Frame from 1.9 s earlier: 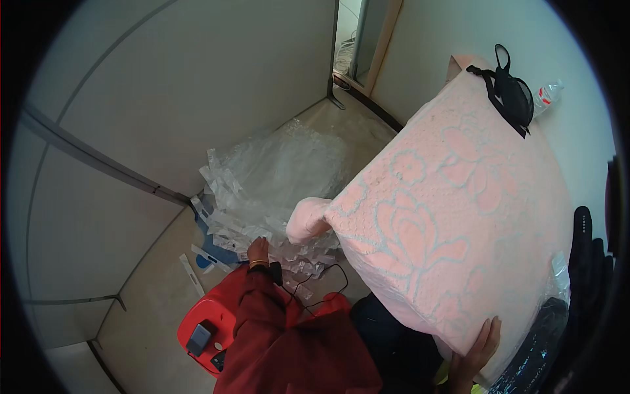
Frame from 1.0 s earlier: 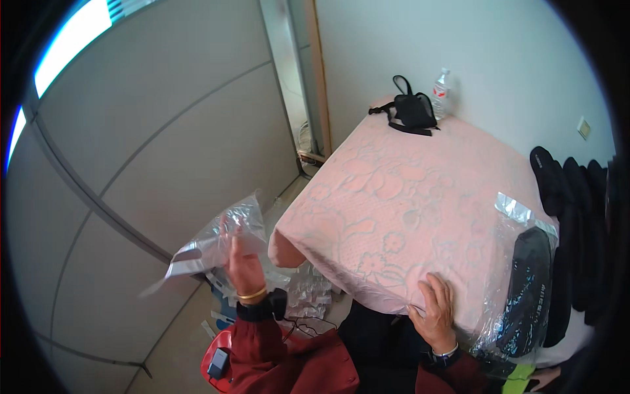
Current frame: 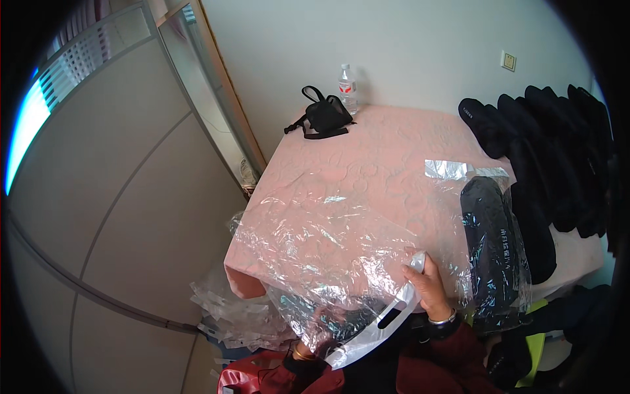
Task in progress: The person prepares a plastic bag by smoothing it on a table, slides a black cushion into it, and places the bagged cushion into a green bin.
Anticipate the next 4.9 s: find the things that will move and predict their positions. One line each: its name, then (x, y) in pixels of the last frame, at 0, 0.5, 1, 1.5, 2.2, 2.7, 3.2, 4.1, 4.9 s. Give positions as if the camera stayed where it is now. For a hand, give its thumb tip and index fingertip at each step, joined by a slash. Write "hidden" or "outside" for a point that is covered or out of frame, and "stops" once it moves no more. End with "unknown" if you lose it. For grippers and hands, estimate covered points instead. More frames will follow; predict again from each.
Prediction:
clear plastic bag with white handle strip: (330, 261) (322, 246) (340, 234) (338, 231) (341, 231) (333, 236) (337, 232) (345, 244) (354, 238)
left hand: (316, 313)/(332, 301) (300, 282)/(302, 275) (288, 275)/(287, 276) (395, 293)/(392, 266) (267, 251)/(248, 229) (379, 279)/(370, 246) (296, 256)/(277, 230) (365, 312)/(373, 288) unknown
right hand: (405, 265)/(406, 250) (414, 262)/(432, 238) (421, 275)/(424, 255) (384, 291)/(392, 262) (388, 304)/(402, 261) (380, 289)/(387, 259) (401, 289)/(410, 254) (394, 297)/(393, 269) (406, 273)/(425, 239)

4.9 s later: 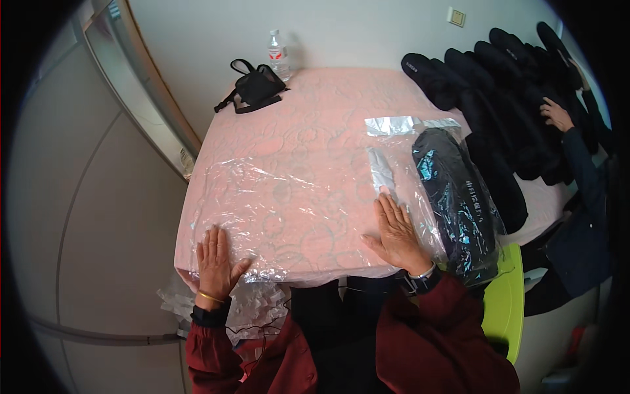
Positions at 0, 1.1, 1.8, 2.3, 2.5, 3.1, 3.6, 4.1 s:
clear plastic bag with white handle strip: (300, 212) (315, 233) (316, 224) (319, 237) (314, 230) (330, 212) (338, 215) (318, 198)
right hand: (364, 240)/(377, 201) (353, 261)/(351, 222) (375, 253)/(385, 208) (363, 262)/(377, 216) (358, 253)/(367, 207) (369, 239)/(388, 200) (372, 239)/(385, 211) (362, 259)/(367, 234)

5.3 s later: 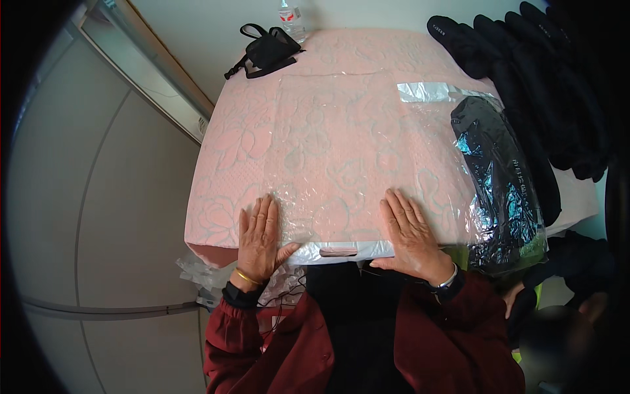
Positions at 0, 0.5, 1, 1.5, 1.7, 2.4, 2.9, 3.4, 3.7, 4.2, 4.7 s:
clear plastic bag with white handle strip: (337, 165) (338, 179) (340, 168) (345, 184) (342, 184) (353, 195) (353, 189) (355, 198) (347, 216) (353, 217) (352, 234)
left hand: (302, 244)/(272, 201) (326, 257)/(305, 215) (310, 236)/(285, 194) (310, 260)/(279, 220) (390, 262)/(371, 203) (309, 264)/(280, 219) (378, 252)/(357, 197) (310, 242)/(278, 204) (307, 266)/(272, 224) (338, 250)/(310, 204) (318, 266)/(283, 223)
right hand: (374, 265)/(385, 202) (370, 262)/(383, 203) (381, 257)/(395, 191) unknown

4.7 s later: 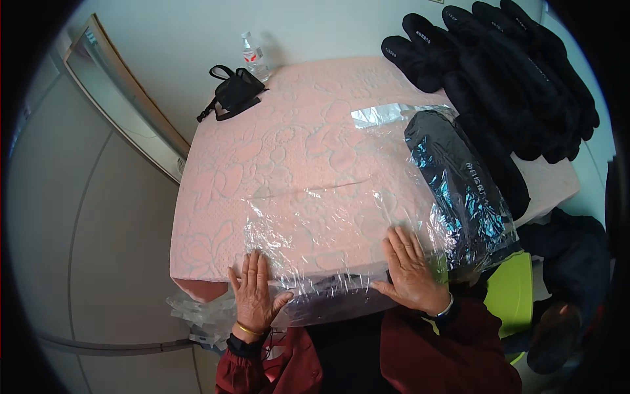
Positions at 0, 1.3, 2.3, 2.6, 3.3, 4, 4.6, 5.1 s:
clear plastic bag with white handle strip: (323, 258) (325, 255) (315, 253) (319, 251) (316, 256) (316, 256) (327, 245) (300, 214)
left hand: (296, 290)/(260, 253) (235, 249)/(292, 218) (240, 289)/(242, 294) (270, 294)/(267, 296) (344, 270)/(326, 219) (264, 248)/(243, 217) (268, 308)/(263, 299) (275, 249)/(257, 206)
right hand: (374, 285)/(385, 238) (358, 248)/(367, 204) (363, 248)/(371, 202) (361, 248)/(375, 206) (337, 265)/(340, 215) (356, 255)/(367, 205) (364, 220)/(386, 191) (358, 234)/(373, 202)

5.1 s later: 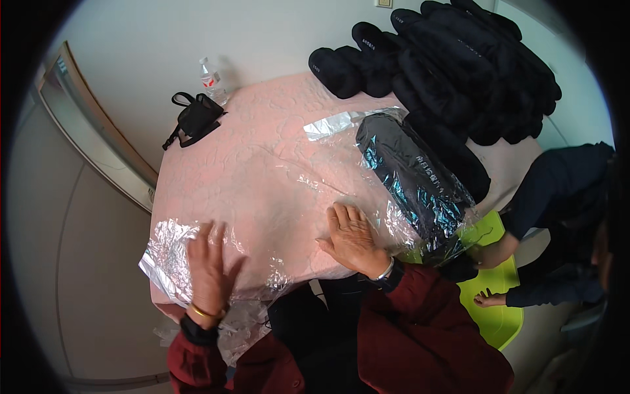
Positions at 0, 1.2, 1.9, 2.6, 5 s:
clear plastic bag with white handle strip: (264, 227) (249, 231) (237, 233) (247, 236) (267, 227)
left hand: (244, 262)/(222, 223) (245, 283)/(252, 270) (268, 277)/(243, 243) (190, 278)/(177, 259) (285, 296)/(253, 255)
right hand: (322, 240)/(333, 207) (328, 247)/(329, 236) (311, 260)/(305, 218) (309, 266)/(314, 223) (306, 270)/(308, 235)

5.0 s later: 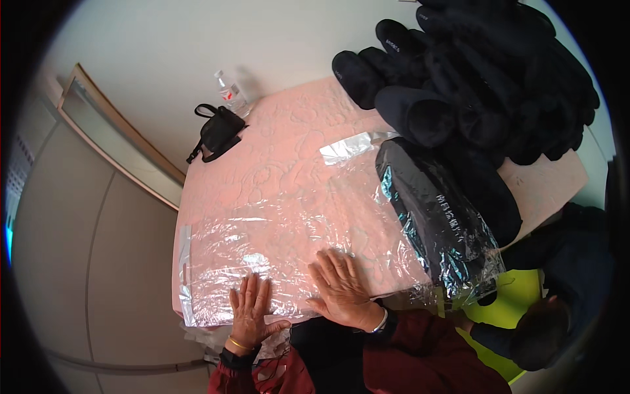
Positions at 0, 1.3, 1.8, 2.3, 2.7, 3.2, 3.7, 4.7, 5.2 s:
clear plastic bag with white handle strip: (276, 256) (255, 267) (259, 260) (258, 269) (261, 262) (262, 258) (260, 256) (247, 261) (274, 238)
left hand: (291, 320)/(263, 280) (290, 280)/(267, 247) (234, 286)/(214, 262) (215, 273)/(197, 255) (310, 238)/(292, 208) (219, 245)/(198, 230) (267, 312)/(259, 285) (231, 316)/(209, 301) (236, 294)/(225, 280)
right hand: (310, 300)/(314, 267) (304, 283)/(300, 239) (321, 289)/(323, 242) (307, 290)/(304, 243) (301, 234)/(302, 197) (303, 239)/(311, 200) (304, 228)/(323, 205) (332, 256)/(323, 238) (360, 270)/(356, 243)

